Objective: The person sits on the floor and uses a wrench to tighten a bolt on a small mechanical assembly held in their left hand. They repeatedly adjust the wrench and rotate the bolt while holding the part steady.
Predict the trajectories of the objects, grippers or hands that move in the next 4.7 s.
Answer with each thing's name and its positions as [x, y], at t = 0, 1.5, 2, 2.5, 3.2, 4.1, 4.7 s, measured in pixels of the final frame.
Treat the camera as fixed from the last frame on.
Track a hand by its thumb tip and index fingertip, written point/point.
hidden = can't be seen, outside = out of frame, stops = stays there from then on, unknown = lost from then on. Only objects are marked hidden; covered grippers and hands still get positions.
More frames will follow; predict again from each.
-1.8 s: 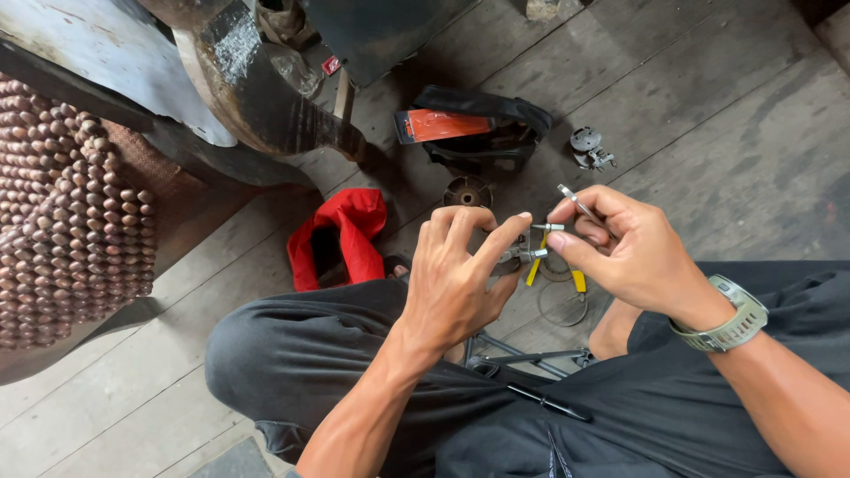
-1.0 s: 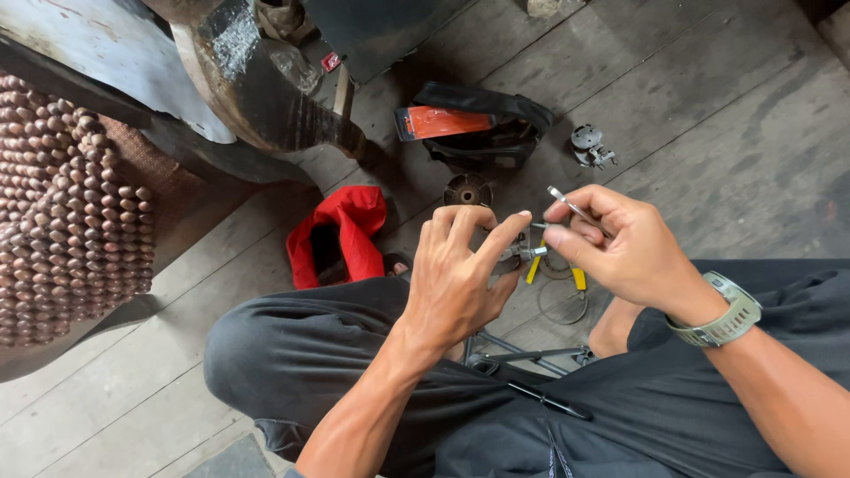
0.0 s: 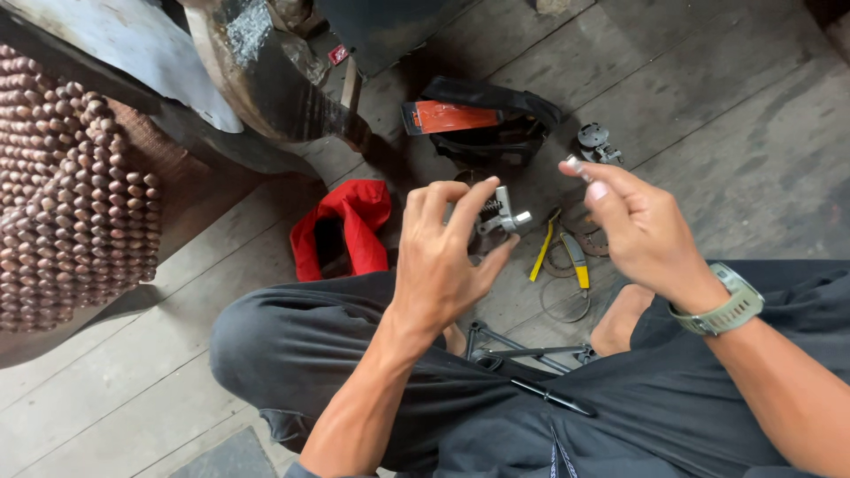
silver combination wrench: [584, 175] hidden [578, 214] [586, 227] [555, 224] [591, 219] [588, 208]
metal mechanical assembly with spring and bolt: [489, 218] [510, 236] [513, 235] [494, 220] [504, 225] [504, 231] [550, 260]
left hand: [505, 237]/[493, 180] [545, 242]/[507, 194] [540, 247]/[517, 197] [516, 228]/[485, 188] [522, 234]/[498, 194] [538, 240]/[505, 195] [584, 292]/[561, 240]
right hand: [590, 188]/[562, 176] [567, 233]/[540, 217] [566, 226]/[556, 233] [575, 228]/[582, 227] [572, 235]/[567, 231] [584, 225]/[577, 214] [601, 189]/[567, 193]

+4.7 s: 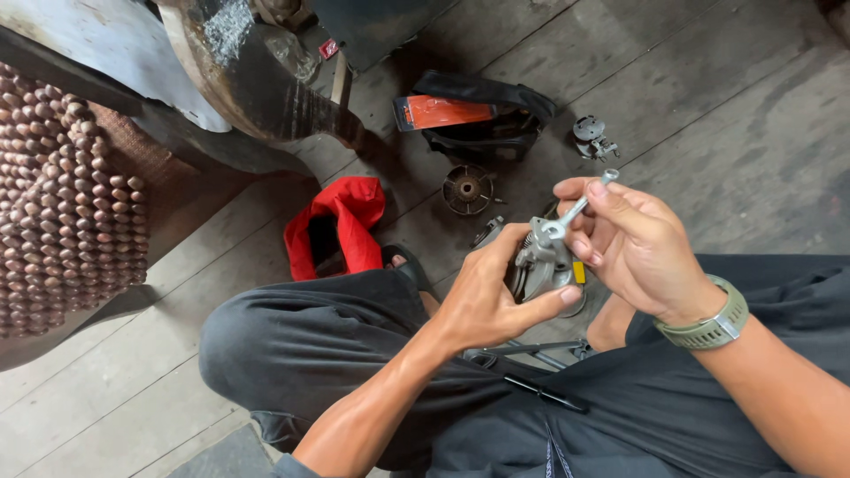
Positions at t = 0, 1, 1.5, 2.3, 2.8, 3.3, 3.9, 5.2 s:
silver combination wrench: [579, 207] [585, 233] [615, 192] [572, 213] [557, 265] [594, 198] [570, 219] [581, 216]
metal mechanical assembly with spring and bolt: [539, 262] [509, 240] [510, 242] [507, 236] [495, 228] stops
left hand: [574, 295]/[551, 240] [533, 261]/[504, 218] [498, 254]/[515, 217] [482, 230]/[530, 220] [494, 249]/[515, 202] [480, 259]/[522, 210] [482, 260]/[530, 216] [480, 263]/[523, 216]
right hand: [592, 187]/[558, 191] [575, 233]/[567, 224] [624, 169]/[608, 192] [571, 183]/[567, 216] [549, 302]/[555, 271] [600, 172]/[586, 201] [567, 187]/[561, 227] [585, 188]/[571, 220]

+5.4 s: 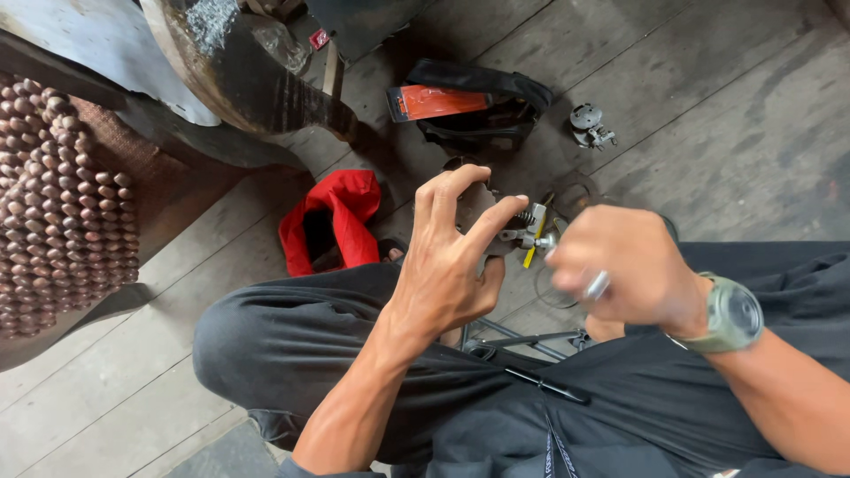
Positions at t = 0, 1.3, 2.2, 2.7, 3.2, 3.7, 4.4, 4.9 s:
silver combination wrench: [584, 275] [575, 208] [595, 196] [583, 207] [615, 207] [584, 201] [612, 239] [607, 188]
right hand: [565, 268]/[557, 261] [573, 174]/[565, 219] [598, 167]/[582, 203] [584, 179]/[571, 213] [630, 190]/[599, 220] [586, 168]/[571, 210] [579, 230]/[566, 256] [612, 159]/[593, 194]

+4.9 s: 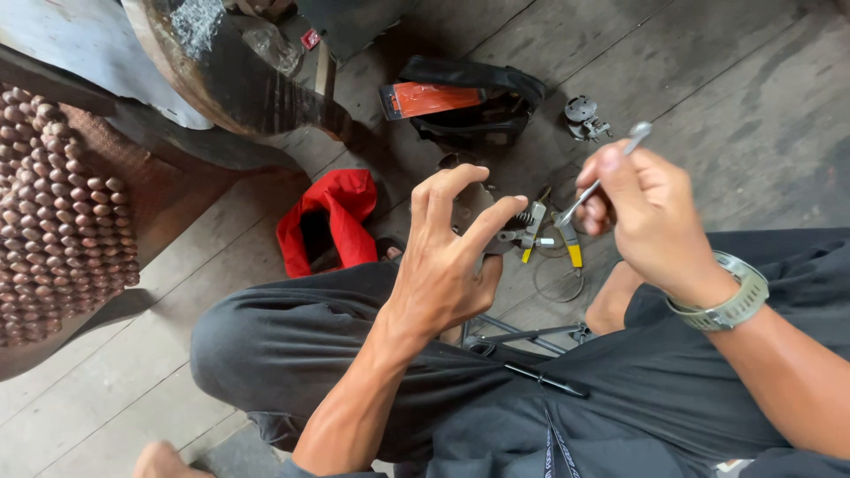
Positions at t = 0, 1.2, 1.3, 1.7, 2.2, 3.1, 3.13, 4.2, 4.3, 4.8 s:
silver combination wrench: [599, 181] [607, 180] [593, 185] [574, 196] [566, 276] [580, 194] [580, 195] [616, 183] [604, 183] [583, 194]
right hand: [603, 151]/[585, 187] [611, 152]/[592, 189] [593, 156]/[579, 195] [575, 162]/[563, 206] [550, 296]/[552, 276] [580, 161]/[570, 204] [579, 160]/[570, 205] [624, 159]/[599, 194] [607, 156]/[588, 192] [581, 164]/[569, 205]

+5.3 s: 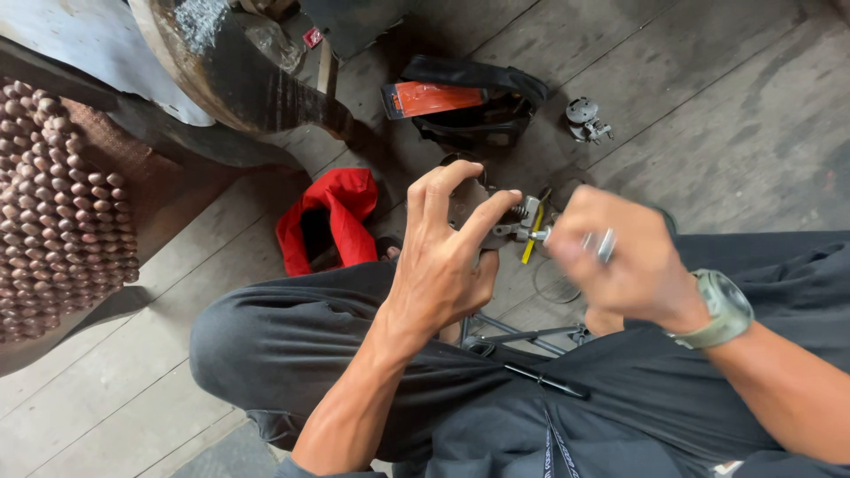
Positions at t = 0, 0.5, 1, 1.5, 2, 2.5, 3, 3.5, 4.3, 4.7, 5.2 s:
silver combination wrench: [592, 244] [619, 169] [606, 172] [579, 193] [592, 241] [617, 172] [580, 191] [597, 199] [588, 190] [556, 273] [609, 178]
left hand: [470, 247]/[511, 195] [490, 244]/[516, 191] [490, 240]/[520, 185] [481, 234]/[527, 193] [481, 240]/[507, 175] [483, 244]/[497, 169] [483, 247]/[504, 174] [478, 240]/[496, 172] [485, 246]/[505, 173] [482, 238]/[491, 165] [483, 241]/[498, 167]
right hand: [558, 237]/[558, 252] [627, 143]/[599, 172] [605, 155]/[583, 187] [573, 168]/[562, 208] [561, 242]/[550, 241] [617, 151]/[594, 184] [577, 165]/[562, 205] [581, 195]/[565, 216] [585, 165]/[566, 204] [533, 285]/[536, 265] [609, 155]/[583, 192]

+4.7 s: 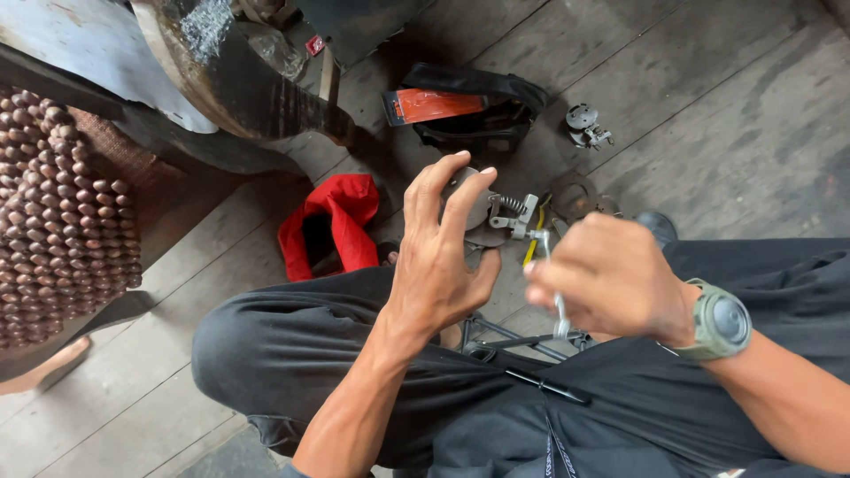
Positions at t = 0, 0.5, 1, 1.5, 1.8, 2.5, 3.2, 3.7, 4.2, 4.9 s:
silver combination wrench: [554, 283] [607, 188] [583, 200] [576, 301] [609, 190] [573, 307] [582, 203] [563, 314] [597, 197] [542, 317]
right hand: [532, 295]/[535, 275] [606, 166]/[582, 202] [577, 176]/[561, 215] [546, 304]/[538, 294] [605, 168]/[581, 205] [541, 314]/[528, 307] [575, 179]/[561, 221] [538, 322]/[536, 307] [593, 172]/[573, 212] [515, 330]/[525, 306]

